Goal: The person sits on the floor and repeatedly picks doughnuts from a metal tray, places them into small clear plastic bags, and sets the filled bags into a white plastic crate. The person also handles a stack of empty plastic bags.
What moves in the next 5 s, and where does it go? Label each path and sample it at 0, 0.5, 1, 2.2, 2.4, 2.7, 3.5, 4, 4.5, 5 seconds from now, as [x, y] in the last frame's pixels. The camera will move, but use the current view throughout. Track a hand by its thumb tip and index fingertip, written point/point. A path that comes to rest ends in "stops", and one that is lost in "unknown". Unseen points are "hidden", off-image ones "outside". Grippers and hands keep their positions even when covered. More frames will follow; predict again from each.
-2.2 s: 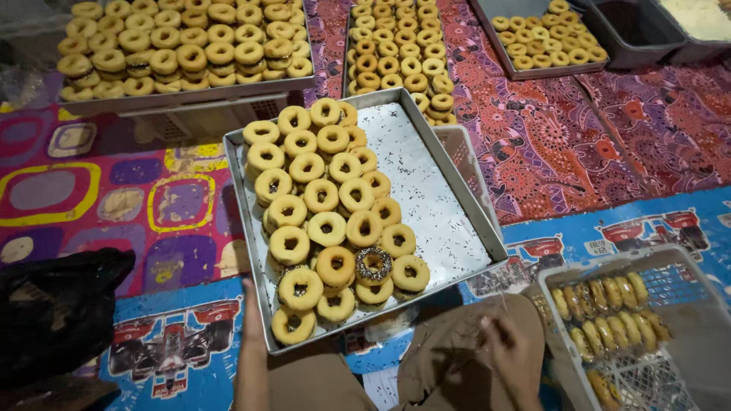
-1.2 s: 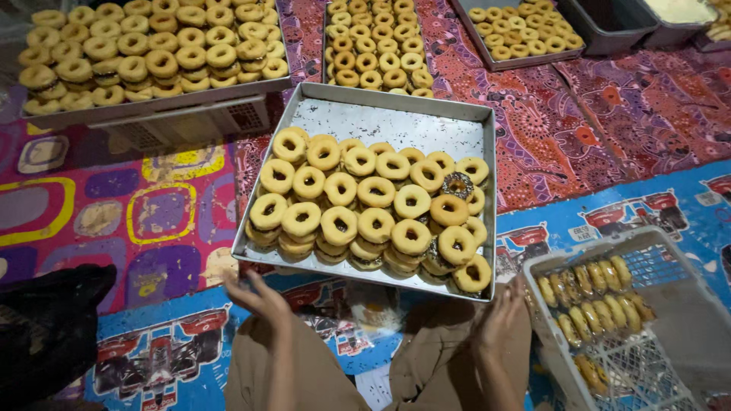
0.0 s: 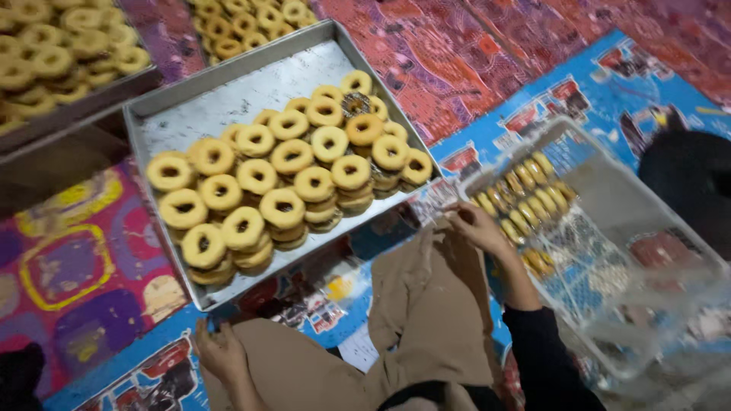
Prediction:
left hand: [218, 321]/[195, 321] [242, 321]/[229, 321] [246, 325]/[233, 329] outside outside [203, 383]/[178, 376] [345, 299]/[309, 292] [340, 298]/[317, 288] [337, 302]/[326, 290] [321, 285]/[318, 283]
right hand: [451, 217]/[452, 210] [441, 279]/[469, 240] [415, 323]/[405, 303] [165, 396]/[139, 375] [203, 397]/[178, 377] outside [362, 276]/[367, 272] [347, 276]/[350, 270] [318, 268]/[308, 253] [341, 294]/[339, 289]

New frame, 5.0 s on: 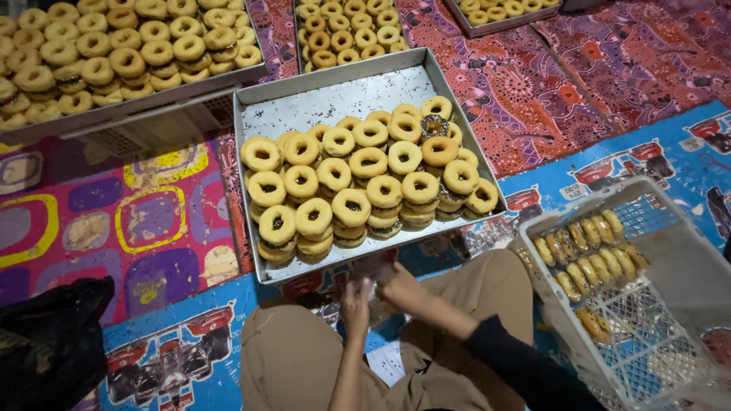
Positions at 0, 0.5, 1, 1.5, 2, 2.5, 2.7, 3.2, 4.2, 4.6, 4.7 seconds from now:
chocolate sprinkle doughnut: [460, 176] [460, 176] [460, 176] [460, 176] [460, 176] [460, 176] [465, 175] [402, 312] [339, 297] [415, 382] [427, 363]
clear plastic bag with yellow logo: [371, 269] [395, 292] [414, 287] [427, 292] [417, 293] [347, 309] [348, 314] [340, 278] [343, 302] [416, 384] [430, 369]
left hand: [369, 283]/[365, 282] [409, 298]/[411, 286] [384, 293]/[401, 304] [390, 305]/[378, 285] [421, 324]/[424, 308] [320, 304]/[328, 296] [318, 306]/[325, 297] [310, 269]/[325, 253] [358, 306]/[339, 238] [387, 313]/[397, 317] [408, 322]/[399, 316]
right hand: [386, 297]/[384, 292] [406, 316]/[401, 303] [409, 338]/[398, 326] [419, 329]/[414, 315] [419, 335]/[413, 308] [450, 185]/[476, 177] [444, 174]/[480, 167] [412, 325]/[423, 300] [397, 304]/[384, 279] [421, 327]/[418, 317] [433, 310]/[432, 298]

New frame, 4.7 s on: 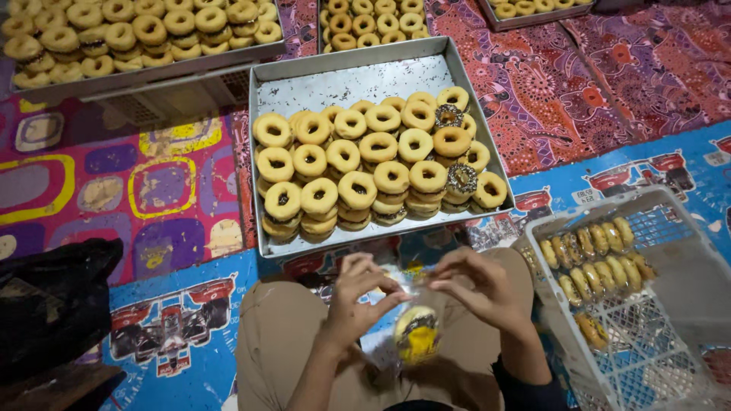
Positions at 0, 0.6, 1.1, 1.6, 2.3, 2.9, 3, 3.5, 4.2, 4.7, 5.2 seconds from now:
chocolate sprinkle doughnut: [417, 333] [378, 307] [314, 283] [334, 284] [342, 256] stops
chocolate sprinkle doughnut: [427, 176] [427, 176] [427, 176] [427, 176] [427, 176] [427, 176] [427, 176] [434, 164] [381, 270] [378, 259] [415, 276]
clear plastic bag with yellow logo: [417, 331] [379, 308] [314, 281] [334, 283] [342, 256] stops
clear plastic bag with yellow logo: hidden hidden hidden hidden [399, 268] [436, 242] [375, 255] [334, 279] [362, 261] [371, 258] [413, 276]
left hand: [405, 300]/[397, 294] [378, 319]/[378, 309] [292, 269]/[294, 268] [319, 293]/[313, 295] [409, 263]/[411, 259] [401, 276]/[387, 241] [353, 248]/[354, 236] [311, 270]/[318, 263] [329, 259]/[345, 239] [363, 263]/[333, 251] [396, 299]/[390, 292]
right hand: [432, 291]/[431, 280] [424, 292]/[409, 277] [334, 271]/[333, 267] [410, 256]/[411, 250] [432, 279]/[426, 274] [412, 289]/[421, 247] [397, 296]/[389, 266] [422, 182]/[443, 163] [386, 286]/[396, 260] [393, 282]/[393, 266] [433, 285]/[423, 272]

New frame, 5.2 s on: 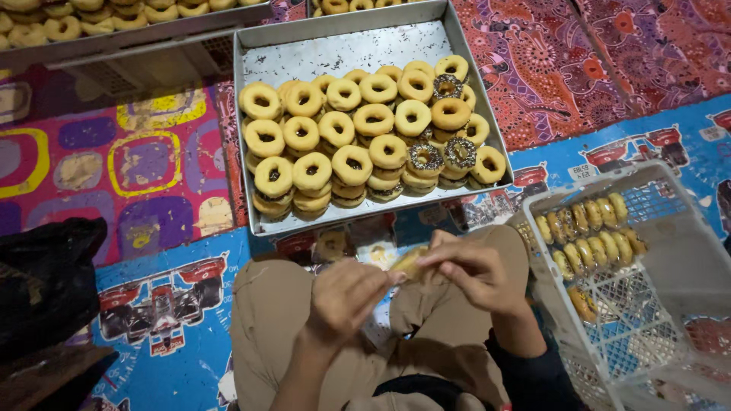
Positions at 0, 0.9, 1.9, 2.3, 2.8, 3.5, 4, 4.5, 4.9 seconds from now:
chocolate sprinkle doughnut: [411, 264] [330, 282] [332, 245] stops
chocolate sprinkle doughnut: [460, 153] [460, 153] [460, 153] [460, 153] [460, 153] [460, 153] [475, 167] [368, 252] [373, 268]
clear plastic bag with yellow logo: [409, 265] [332, 278] [332, 245] stops
clear plastic bag with yellow logo: hidden hidden hidden [385, 260] [420, 246] [323, 261] [332, 255] [361, 240] [373, 265]
left hand: [391, 286]/[384, 279] [309, 234]/[311, 241] [326, 253]/[315, 256] [363, 274]/[360, 266] [444, 282]/[450, 260] [302, 254]/[313, 252] [309, 245]/[327, 238] [350, 238]/[344, 211] [367, 258]/[377, 241]
right hand: [429, 273]/[419, 259] [356, 268]/[351, 250] [365, 235]/[362, 220] [367, 229]/[363, 212] [427, 273]/[423, 251] [460, 179]/[489, 160] [469, 190]/[493, 176] [387, 272]/[381, 234] [376, 282]/[388, 262]

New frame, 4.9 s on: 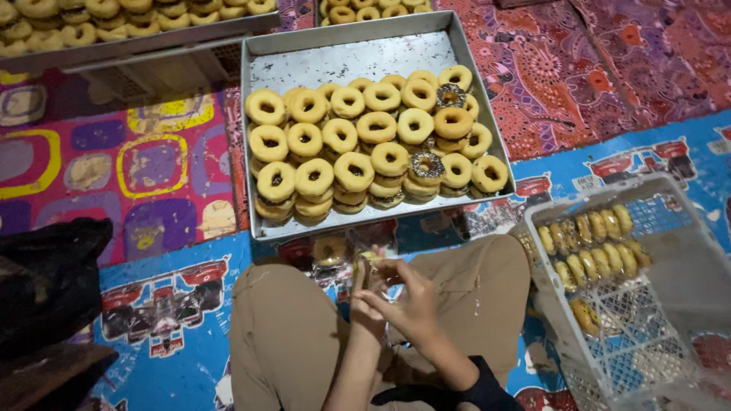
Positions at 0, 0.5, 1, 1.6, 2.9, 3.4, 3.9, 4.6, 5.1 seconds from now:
chocolate sprinkle doughnut: hidden hidden hidden hidden hidden [409, 294] [503, 343] hidden hidden
chocolate sprinkle doughnut: [330, 250] [330, 250] [330, 250] [330, 250] hidden [405, 280] [498, 327] hidden hidden
chocolate sprinkle doughnut: [364, 274] [394, 329] [405, 288] [336, 334] [323, 274] [412, 261] [515, 310] hidden hidden
clear plastic bag with yellow logo: hidden hidden hidden hidden hidden [409, 294] [503, 343] hidden hidden
clear plastic bag with yellow logo: [330, 250] [330, 250] [330, 250] [330, 250] hidden [405, 280] [498, 327] hidden hidden
clear plastic bag with yellow logo: [365, 272] [392, 323] [399, 292] [337, 331] [323, 274] [409, 262] [508, 311] hidden hidden
left hand: [360, 264]/[371, 248] [379, 291]/[381, 283] [389, 301]/[377, 297] [318, 289]/[317, 284] [318, 259]/[313, 260] [402, 282]/[407, 263] [512, 348]/[497, 278] [356, 248]/[335, 228] [330, 271]/[317, 258]
right hand: [367, 289]/[379, 268] [409, 298]/[401, 268] [397, 317]/[394, 307] [402, 292]/[385, 263] [328, 263]/[340, 265] [398, 305]/[414, 256] [485, 351]/[509, 302] [564, 278]/[609, 272] [436, 279]/[428, 266]

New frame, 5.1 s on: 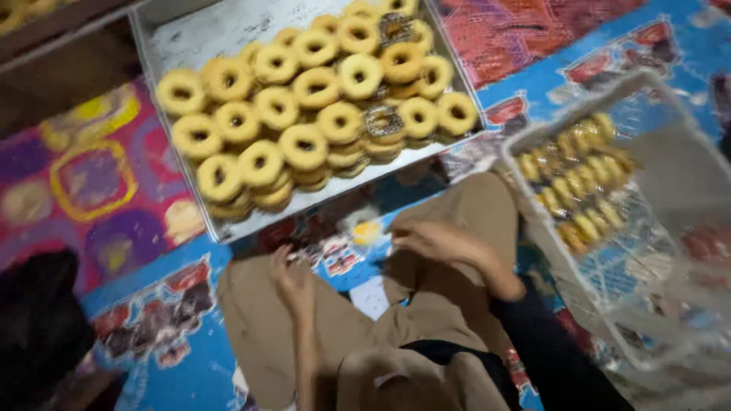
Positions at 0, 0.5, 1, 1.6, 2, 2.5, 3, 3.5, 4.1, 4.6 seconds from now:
chocolate sprinkle doughnut: [383, 121] [383, 121] [383, 121] [383, 121] [383, 121] [383, 121] [323, 247] [321, 260] [340, 284] [285, 325]
clear plastic bag with yellow logo: hidden [362, 233] [371, 231] [408, 237] [381, 236] [281, 235] [308, 240] [321, 253] [342, 280] [289, 311]
stack of empty clear plastic bags: [365, 232] [365, 232] [365, 232] [347, 229] [348, 235] stops
left hand: [302, 256]/[285, 246] [314, 245]/[306, 238] [394, 260]/[388, 241] [337, 223]/[328, 230] [355, 239]/[361, 214] [253, 239]/[271, 221] [274, 244]/[280, 209] [301, 241]/[285, 229] [345, 302]/[331, 299] [250, 276]/[257, 273]
right hand: [413, 241]/[404, 228] [349, 220]/[345, 212] [394, 264]/[389, 256] [429, 262]/[415, 248] [383, 285]/[372, 255] [377, 136]/[403, 115] [337, 266]/[341, 234] [339, 271]/[337, 265] [359, 303]/[354, 288] [371, 274]/[351, 246]

